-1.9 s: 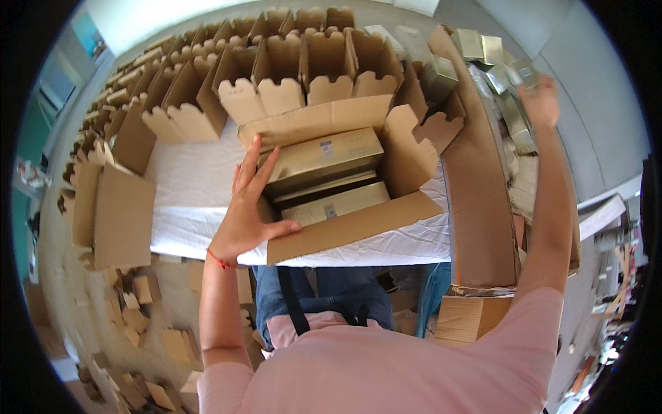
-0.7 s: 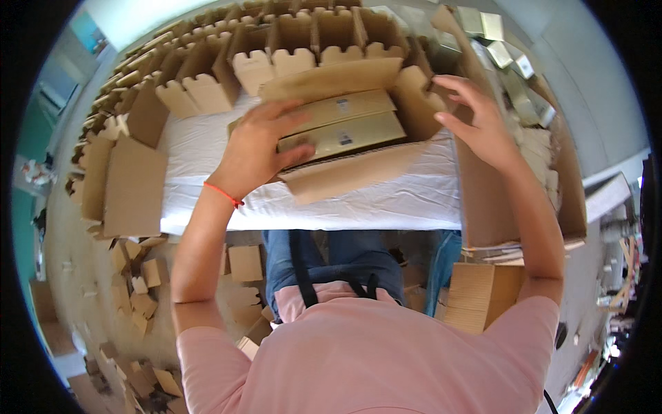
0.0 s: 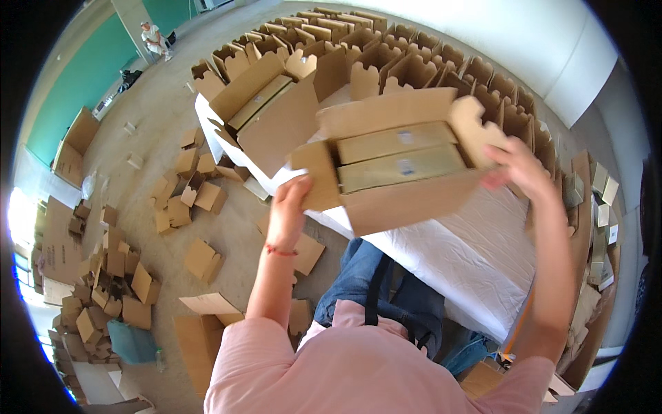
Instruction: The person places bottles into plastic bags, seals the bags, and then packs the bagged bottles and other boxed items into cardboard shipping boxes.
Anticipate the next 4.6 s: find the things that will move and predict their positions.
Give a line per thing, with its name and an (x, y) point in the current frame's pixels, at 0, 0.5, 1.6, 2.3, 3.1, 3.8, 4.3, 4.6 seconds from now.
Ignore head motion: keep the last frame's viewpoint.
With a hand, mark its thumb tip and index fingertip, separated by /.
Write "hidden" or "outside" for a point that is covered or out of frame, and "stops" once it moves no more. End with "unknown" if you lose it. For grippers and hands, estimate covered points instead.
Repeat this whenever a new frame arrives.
cardboard carton with scalloped flaps: (398, 160) (297, 139) (326, 116) stops
gold product box: (401, 169) (303, 140) hidden (328, 110) stops
square cardboard shipping box: hidden hidden hidden (233, 320) (233, 320) (251, 319) (233, 330) (206, 334)
left hand: (303, 179)/(315, 179) (231, 192)/(247, 182) (338, 214)/(329, 198) (289, 290)/(285, 285) (278, 330)/(271, 332) (285, 318)/(284, 320) (236, 346)/(239, 347) (178, 347)/(186, 352)
right hand: (486, 147)/(486, 150) (368, 96)/(366, 95) (381, 219)/(377, 215) (397, 216)/(392, 213) (407, 205)/(404, 201) (405, 229)/(401, 224) (400, 234)/(395, 231) (397, 237)/(393, 236)

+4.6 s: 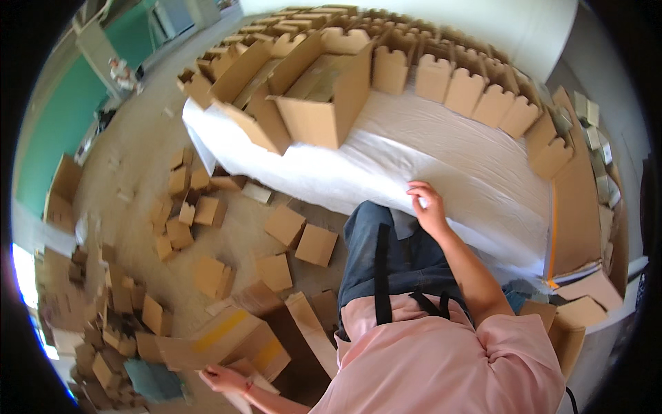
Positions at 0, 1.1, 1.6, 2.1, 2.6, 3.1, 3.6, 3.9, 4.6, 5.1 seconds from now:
square cardboard shipping box: (233, 344) (527, 134) (485, 128) (474, 119) (438, 114) (524, 173) (510, 177) (531, 168) (538, 167) (537, 171)
white product box: hidden (594, 175) hidden hidden hidden hidden hidden (587, 174) hidden (519, 140)
left hand: (204, 366)/(213, 371) (520, 178)/(510, 175) (460, 111)/(449, 86) (439, 91)/(431, 103) (406, 43)/(397, 61) (477, 111)/(460, 120) (481, 109)/(488, 104) (501, 108)/(508, 105) (515, 102)/(513, 96) (520, 91)/(515, 107)
right hand: (414, 195)/(411, 194) (496, 220)/(490, 211) (557, 194)/(563, 176) (535, 151)/(531, 132) (515, 97)/(509, 83) (533, 154)/(531, 140) (574, 143)/(574, 142) (587, 191)/(591, 210) unknown

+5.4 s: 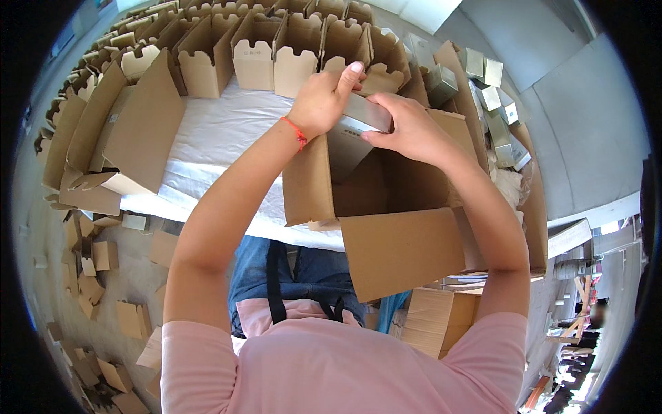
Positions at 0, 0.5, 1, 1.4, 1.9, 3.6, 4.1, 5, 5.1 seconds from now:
square cardboard shipping box: (383, 181) (389, 177) (387, 178) (378, 177) (376, 168) (375, 181) (377, 185) (379, 179) (381, 179)
white product box: (354, 137) (366, 147) (371, 152) (531, 134) (510, 194) stops
gold product box: hidden hidden hidden hidden (501, 131) (492, 141) (358, 158) (365, 146) (365, 144)
left hand: (359, 66)/(357, 82) (354, 65)/(356, 83) (354, 74)/(352, 90) (348, 79)/(346, 90) (341, 81)/(337, 89) (350, 90)/(349, 96) (348, 69)/(353, 92) (349, 75)/(351, 93) (350, 75)/(352, 93)
right hand: (368, 136)/(371, 104) (386, 127)/(396, 110) (394, 152)/(414, 144) (551, 156)/(539, 158) (504, 123)/(514, 117) (500, 169)/(511, 134) (398, 171)/(375, 134) (388, 145)/(403, 119) (389, 151)/(404, 119)

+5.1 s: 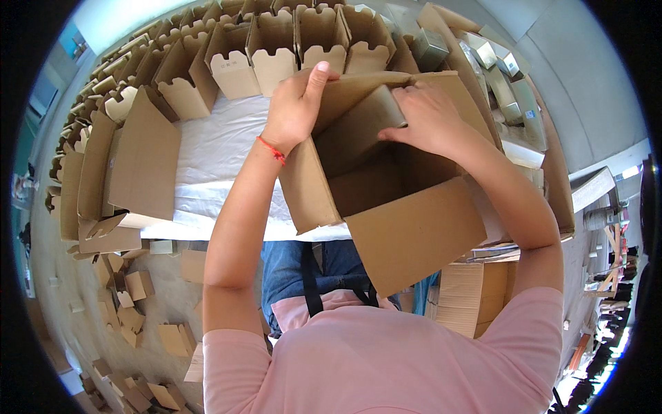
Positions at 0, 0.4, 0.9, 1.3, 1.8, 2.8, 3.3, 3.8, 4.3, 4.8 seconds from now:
square cardboard shipping box: (381, 164) (379, 161) (377, 155) (374, 155) (375, 151) (386, 159) (380, 155) (379, 161) (389, 147) (374, 159)
gold product box: (360, 129) (328, 116) (326, 130) (325, 129) (326, 129) (334, 129) (331, 128) (335, 134) (340, 140) (340, 140)
gold product box: hidden hidden hidden (505, 92) (505, 92) (445, 91) (366, 113) (368, 96) (371, 113) (364, 118)
gold product box: hidden hidden hidden (530, 116) (530, 116) (530, 116) (530, 116) (530, 116) (530, 111) (533, 82)
left hand: (322, 64)/(332, 81) (314, 64)/(329, 79) (327, 100)/(330, 74) (323, 103)/(329, 76) (327, 104)/(330, 77) (341, 103)/(339, 78) (343, 100)/(338, 75) (368, 121)/(353, 75) stops
right hand: (385, 132)/(394, 95) (324, 142)/(325, 86) (502, 84)/(507, 73) (496, 129)/(498, 117) (472, 98)/(483, 95) (493, 46)/(489, 40) (375, 125)/(395, 105) (373, 121)/(386, 103) (531, 120)/(545, 113) (552, 109)/(563, 98)

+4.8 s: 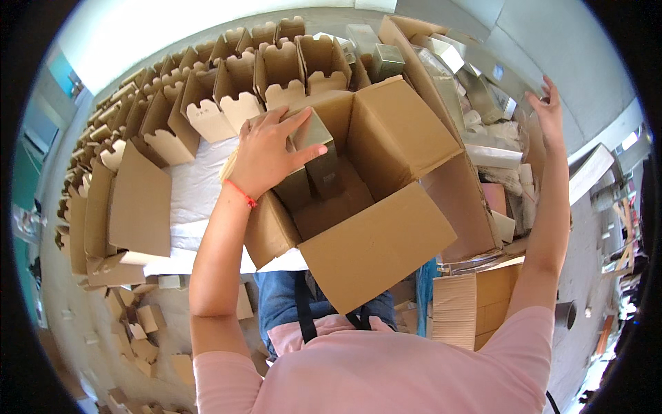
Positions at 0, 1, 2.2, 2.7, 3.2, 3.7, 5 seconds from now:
gold product box: (317, 150) (316, 134) stops
gold product box: (502, 72) (355, 130) (349, 124) stops
gold product box with QR sticker: hidden hidden (481, 98) (503, 36) (324, 159) (291, 202) (296, 216)
left hand: (320, 150)/(306, 110) (299, 151)/(283, 94) (308, 166)/(303, 103) (317, 151)/(302, 103) (278, 101)/(282, 95) (249, 130)/(258, 118) (315, 199)/(322, 145)
right hand: (526, 96)/(538, 82) (362, 150)/(329, 104) (487, 111)/(509, 109) (522, 30)/(539, 29) (346, 112)/(345, 59) (310, 204)/(306, 167) (447, 71)/(462, 57)

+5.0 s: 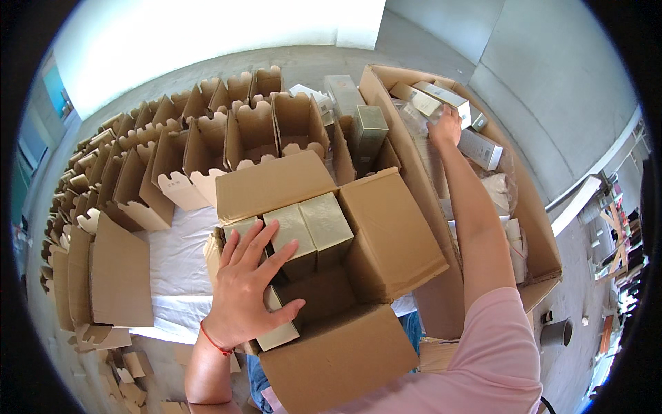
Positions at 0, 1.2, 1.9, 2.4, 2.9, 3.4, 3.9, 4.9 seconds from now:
square cardboard shipping box: (310, 269) (310, 269) (310, 269) (310, 269) (310, 269) (310, 269) (310, 269) (199, 323)
gold product box: (242, 232) (242, 232) (242, 232) (242, 232) (242, 232) (242, 232) (242, 232) (156, 251)
gold product box: (290, 238) (290, 238) (290, 238) (290, 238) (290, 238) (290, 238) (290, 238) (170, 282)
gold product box: (327, 226) (327, 226) (327, 226) (327, 226) (327, 226) (327, 226) (327, 226) (197, 289)
gold product box with QR sticker: (275, 319) (275, 319) (275, 319) (275, 319) (275, 319) (275, 319) (275, 319) (170, 332)
gold product box: (426, 106) (309, 302) (307, 306) (307, 306) (307, 306) (307, 306) (307, 306) (200, 349)
silver-white product box: (480, 149) (480, 149) (477, 147) (486, 142) (410, 230) (353, 252) (378, 241) (268, 305)
left hand: (291, 301)/(295, 247) (271, 266)/(279, 224) (296, 298)/(296, 254) (296, 290)/(294, 246) (289, 286)/(291, 249) (295, 276)/(289, 239) (216, 348)/(226, 346) (128, 358)/(155, 367)
right hand: (431, 123)/(447, 106) (308, 300)/(320, 263) (490, 148)/(502, 147) (493, 135)/(512, 136) (492, 179)/(478, 132) (349, 261)/(355, 213) (457, 302)/(458, 282) (329, 310)/(340, 276)

